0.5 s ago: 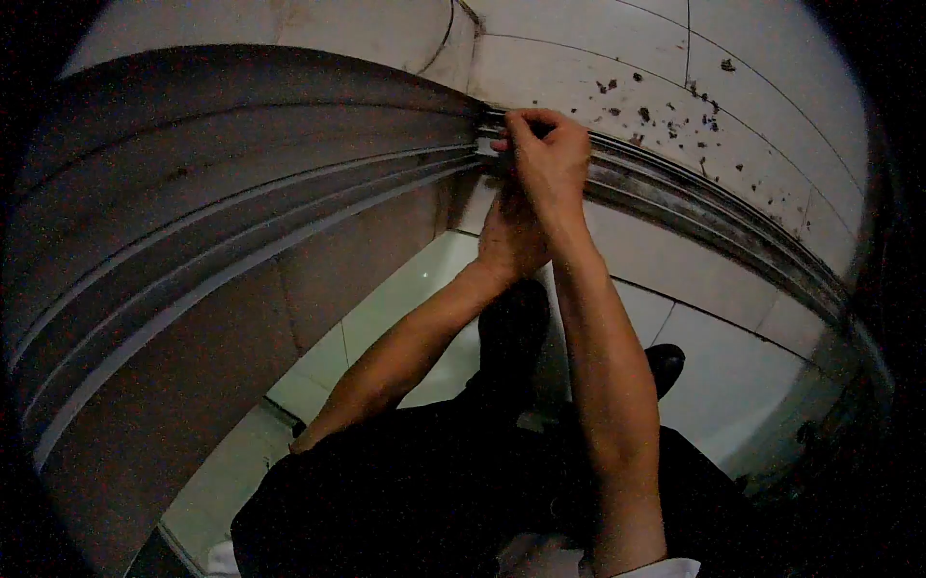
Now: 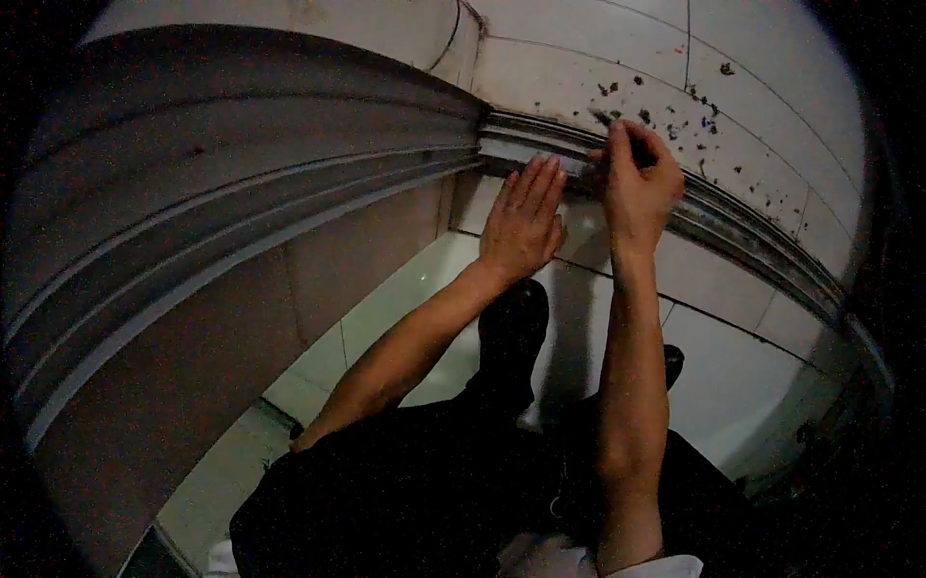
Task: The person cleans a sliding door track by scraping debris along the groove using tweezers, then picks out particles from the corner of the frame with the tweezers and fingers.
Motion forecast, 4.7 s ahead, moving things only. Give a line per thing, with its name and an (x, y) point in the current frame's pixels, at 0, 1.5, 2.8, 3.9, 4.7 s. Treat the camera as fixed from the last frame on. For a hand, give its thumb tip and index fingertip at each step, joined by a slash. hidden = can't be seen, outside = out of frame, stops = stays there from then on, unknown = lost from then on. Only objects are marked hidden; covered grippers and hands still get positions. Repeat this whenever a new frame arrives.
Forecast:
dark metal tweezers: (608, 123) (538, 119) (517, 123) (569, 125) (566, 134)
right hand: (613, 127)/(618, 129) (547, 115)/(541, 120) (525, 118)/(527, 123) (577, 126)/(579, 130) (575, 130)/(575, 139)

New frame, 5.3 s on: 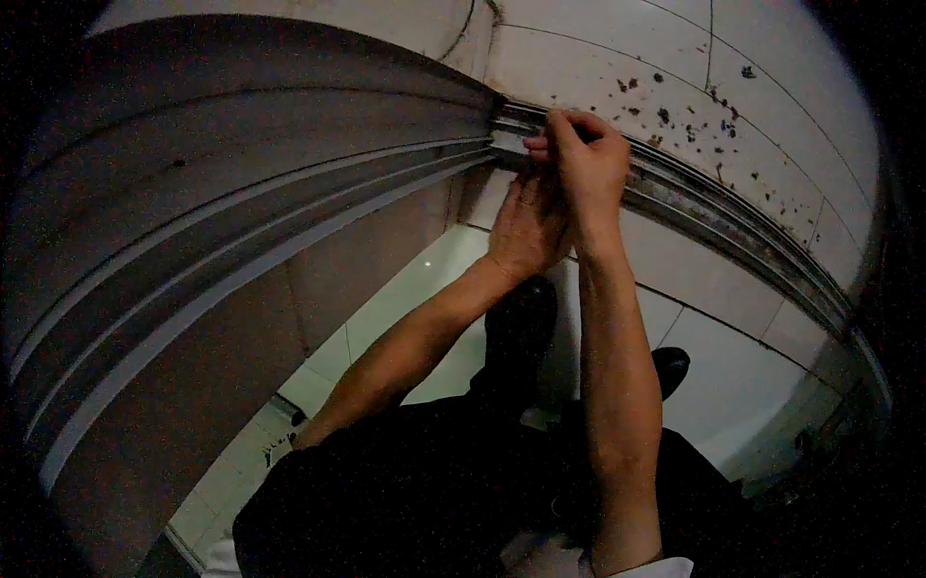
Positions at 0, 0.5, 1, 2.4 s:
dark metal tweezers: (546, 118) (528, 111) (582, 115) (532, 112)
right hand: (550, 110)/(547, 120) (533, 107)/(530, 114) (591, 113)/(585, 119) (537, 108)/(533, 116)

